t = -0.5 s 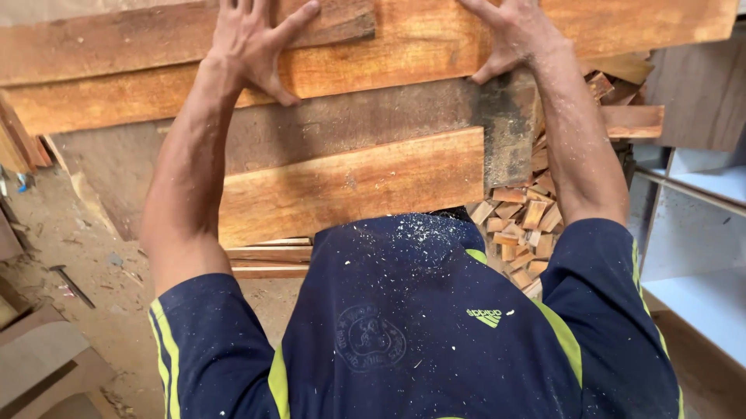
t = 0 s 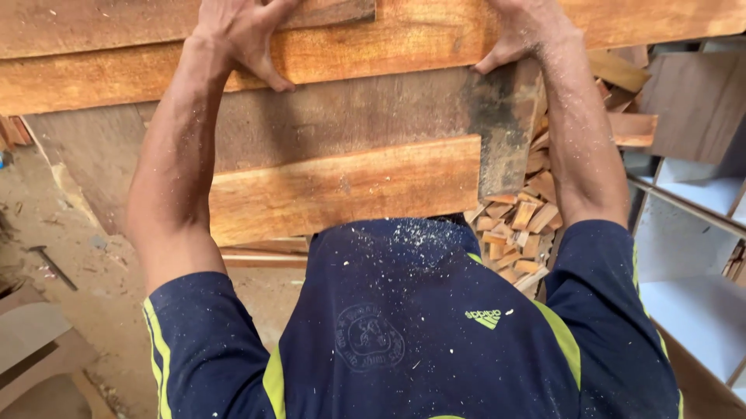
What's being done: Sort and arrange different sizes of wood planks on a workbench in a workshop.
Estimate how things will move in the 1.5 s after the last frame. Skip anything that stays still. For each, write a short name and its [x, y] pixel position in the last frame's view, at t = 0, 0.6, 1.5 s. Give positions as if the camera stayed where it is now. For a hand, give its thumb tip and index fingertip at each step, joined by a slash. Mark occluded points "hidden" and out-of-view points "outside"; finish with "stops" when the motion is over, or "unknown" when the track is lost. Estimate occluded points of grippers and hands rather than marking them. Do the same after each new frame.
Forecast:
long orange wood plank: [390, 37] [382, 29] [367, 2]
narrow brown wood plank: [181, 16] [152, 18] outside
left hand: [287, 93]/[290, 5] [279, 97]/outside [266, 85]/outside

